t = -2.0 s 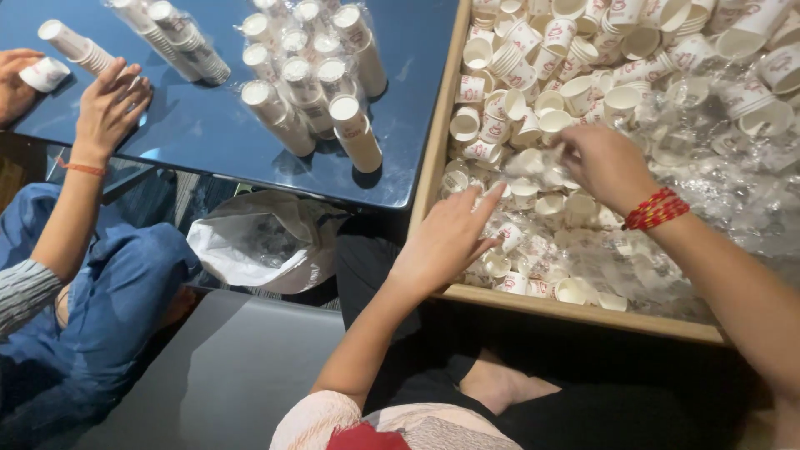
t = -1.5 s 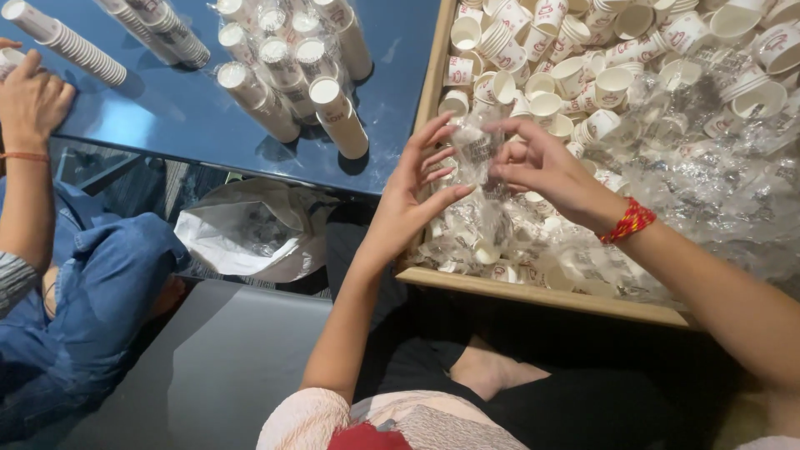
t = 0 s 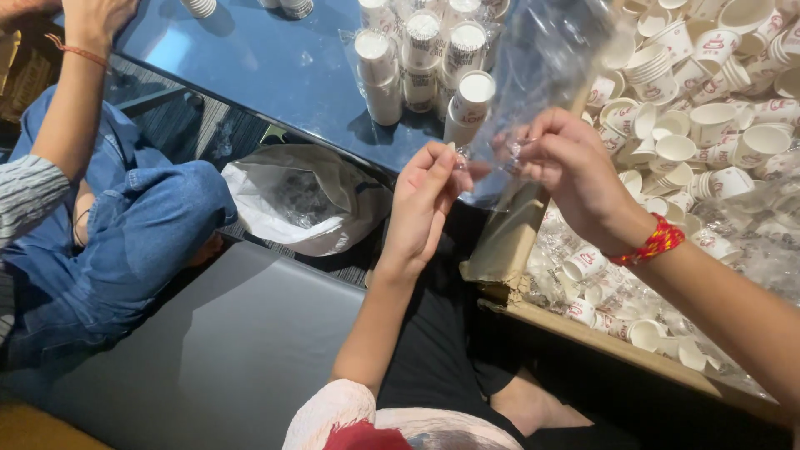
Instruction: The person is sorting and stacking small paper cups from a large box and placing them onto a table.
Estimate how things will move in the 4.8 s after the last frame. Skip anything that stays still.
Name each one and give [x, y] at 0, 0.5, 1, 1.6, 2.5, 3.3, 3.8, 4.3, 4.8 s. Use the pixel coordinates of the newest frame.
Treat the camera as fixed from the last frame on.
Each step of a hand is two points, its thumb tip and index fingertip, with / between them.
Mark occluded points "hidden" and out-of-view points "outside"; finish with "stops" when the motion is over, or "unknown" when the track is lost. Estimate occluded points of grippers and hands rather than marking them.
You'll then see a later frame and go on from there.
clear plastic sleeve: [540, 87] [564, 232] [522, 219] [533, 113] [468, 93] [535, 225] [614, 263] [619, 235] [671, 251]
tall stack of paper cups: [469, 110] [469, 110] [469, 110] [469, 110] [469, 110] [545, 206] [639, 269] [637, 240] [690, 255]
left hand: [449, 154]/[459, 164] [458, 165]/[464, 173] [447, 171]/[455, 167] [428, 107]/[435, 93] [438, 124]/[437, 126] [519, 132]/[517, 130] [645, 251]/[660, 236] [638, 277]/[616, 183] [637, 299]/[631, 180]
right hand: [532, 144]/[529, 128] [507, 175]/[482, 189] [511, 157]/[496, 155] [504, 144]/[492, 135] [492, 111]/[487, 111] [579, 122]/[580, 113] [677, 275]/[675, 269] [676, 264]/[672, 260] [703, 230]/[709, 232]

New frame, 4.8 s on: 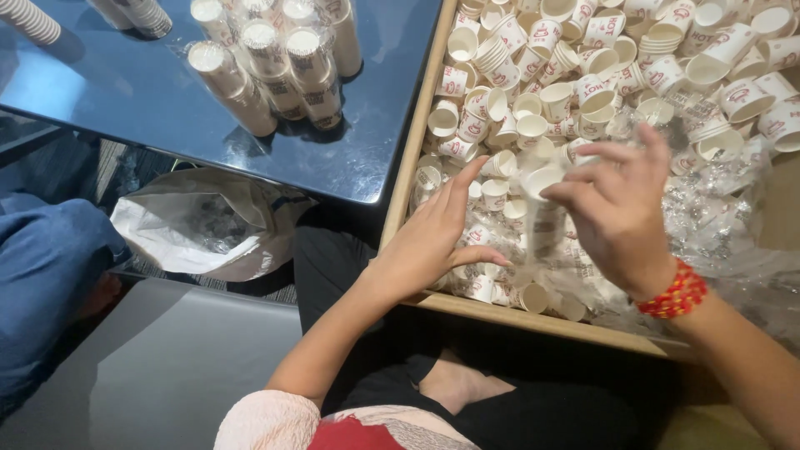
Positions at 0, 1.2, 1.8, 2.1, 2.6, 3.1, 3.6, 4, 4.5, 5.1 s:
clear plastic sleeve: [544, 215] [473, 194] [493, 182] [503, 181] [525, 215] [360, 148] [285, 119] [292, 109] stops
tall stack of paper cups: [544, 215] [473, 194] [492, 182] [503, 182] [525, 215] [359, 148] [285, 119] [292, 109] stops
left hand: [505, 264]/[477, 158] [452, 181]/[459, 152] [423, 167]/[434, 166] [427, 170]/[420, 134] [472, 248]/[515, 204] [403, 170]/[337, 128] [313, 143]/[256, 115] [305, 146]/[254, 127] [490, 263]/[499, 223] [483, 269]/[479, 236]
right hand: [552, 191]/[554, 192] [490, 251]/[507, 189] [519, 222]/[544, 179] [529, 214]/[561, 172] [552, 178]/[550, 165] [516, 208]/[515, 158] [513, 212]/[514, 166] [515, 202]/[517, 166] [514, 214]/[516, 199] [597, 160]/[592, 144]

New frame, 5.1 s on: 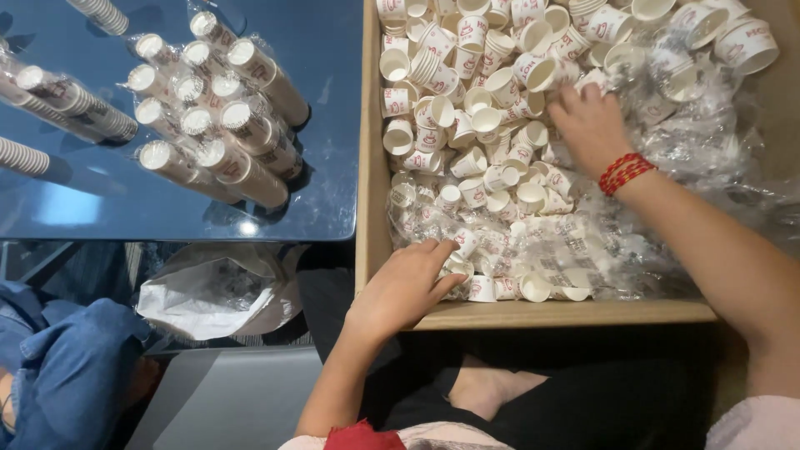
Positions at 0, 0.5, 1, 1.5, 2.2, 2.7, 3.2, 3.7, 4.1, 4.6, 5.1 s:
short stack of paper cups: hidden hidden [454, 236] [446, 248] [418, 232] [443, 255] [448, 262] [438, 242] [447, 254] [443, 256] [437, 247]
left hand: [462, 276]/[452, 242] [456, 265]/[438, 197] [457, 273]/[444, 208] [446, 269]/[443, 227] [443, 237]/[407, 215] [464, 267]/[447, 219] [462, 281]/[443, 249] [452, 248]/[415, 185] [457, 265]/[450, 241] [450, 276]/[440, 241] [449, 263]/[418, 196]
right hand: [566, 129]/[556, 115] [482, 163]/[475, 152] [455, 218]/[444, 202] [486, 200]/[475, 181] [454, 188]/[439, 205] [456, 250]/[459, 266] [539, 192]/[534, 186] [457, 217]/[460, 218] [468, 228]/[462, 218] [508, 231]/[503, 197] [446, 213]/[437, 214]

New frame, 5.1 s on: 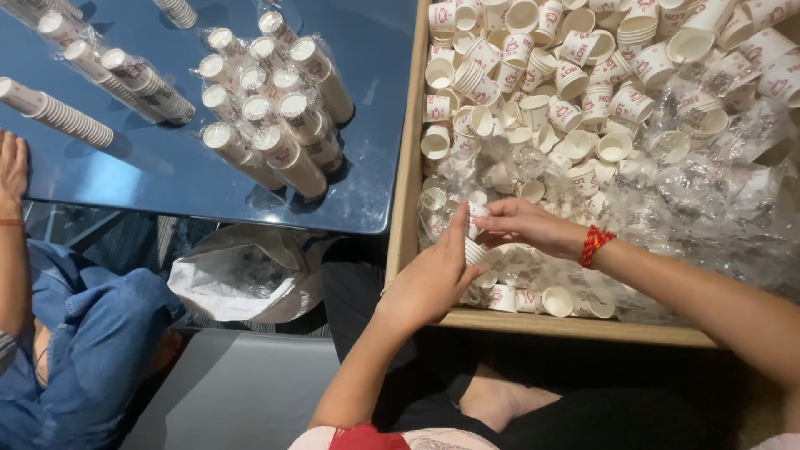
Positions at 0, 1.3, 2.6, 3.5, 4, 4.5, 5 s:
white paper cup with red print: hidden hidden hidden [510, 210] [504, 224] [494, 240] [481, 240]
left hand: [481, 269]/[457, 201] [489, 276]/[483, 232] [486, 276]/[486, 224] [489, 271]/[476, 205] [486, 274]/[490, 210] [483, 272]/[478, 197] [480, 274]/[487, 232]
right hand: [480, 222]/[470, 223] [566, 226]/[565, 216] [569, 226]/[576, 221] [516, 200]/[513, 209] [500, 231]/[486, 230] [492, 231]/[482, 235] [495, 247]/[475, 246]

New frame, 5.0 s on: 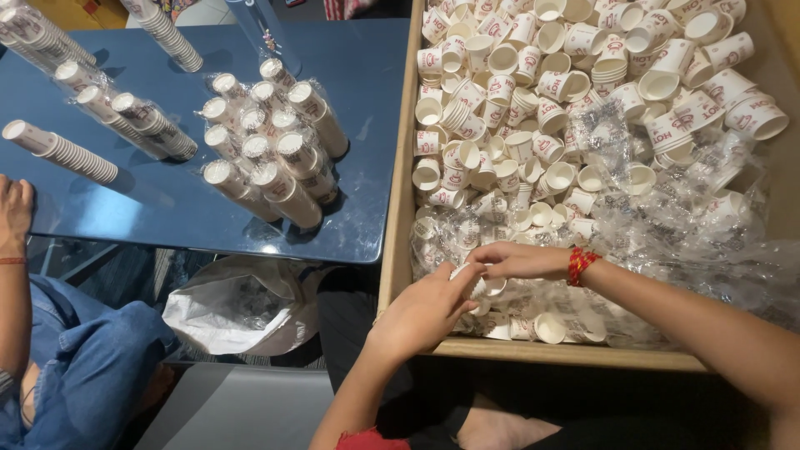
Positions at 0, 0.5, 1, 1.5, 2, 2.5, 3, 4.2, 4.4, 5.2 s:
white paper cup with red print: hidden hidden hidden hidden [489, 261] [462, 246] hidden hidden hidden hidden
left hand: [473, 306]/[478, 264] [474, 301]/[475, 237] [467, 309]/[476, 270] [470, 307]/[475, 269] [468, 308]/[472, 269] [469, 291]/[461, 250] [467, 301]/[470, 251] [473, 304]/[475, 259] [471, 299]/[472, 250] [470, 309]/[482, 261]
right hand: [487, 277]/[467, 276] [476, 270]/[464, 258] [484, 261]/[483, 250] [521, 264]/[490, 258] [519, 284]/[508, 280] [465, 249]/[455, 244] [476, 247]/[456, 278] [484, 228]/[474, 218] [489, 234]/[480, 227] [531, 235]/[526, 230]

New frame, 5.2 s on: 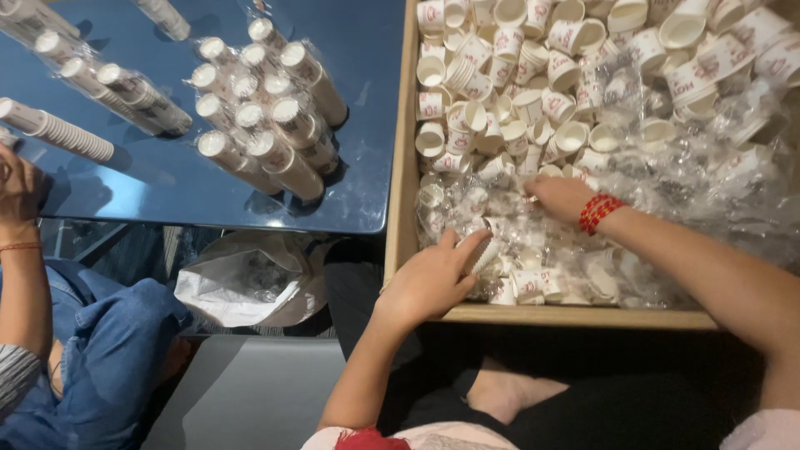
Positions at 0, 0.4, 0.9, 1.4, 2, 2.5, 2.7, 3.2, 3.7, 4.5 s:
short stack of paper cups: [481, 252] [480, 251] [480, 245] [471, 233] [482, 239] [506, 274] [502, 270] [494, 263] [493, 262] [476, 240]
white paper cup with red print: hidden [547, 179] [503, 192] hidden hidden hidden hidden hidden hidden hidden
white paper cup with red print: hidden hidden hidden hidden [572, 141] [572, 141] [572, 141] [572, 141] [574, 140] [494, 206]
left hand: [473, 278]/[485, 228] [474, 276]/[484, 225] [472, 269]/[479, 219] [460, 271]/[493, 218] [471, 275]/[494, 209] [486, 300]/[532, 242] [489, 299]/[525, 248] [490, 284]/[500, 235] [491, 281]/[498, 234] [482, 263]/[468, 206]
right hand: [539, 199]/[534, 194] [547, 226]/[545, 202] [514, 197]/[506, 183] [499, 237]/[480, 232] [481, 205]/[450, 191] [471, 205]/[438, 225] [489, 189]/[471, 209] [562, 200]/[568, 197] [581, 154]/[576, 151] [491, 211]/[485, 209]

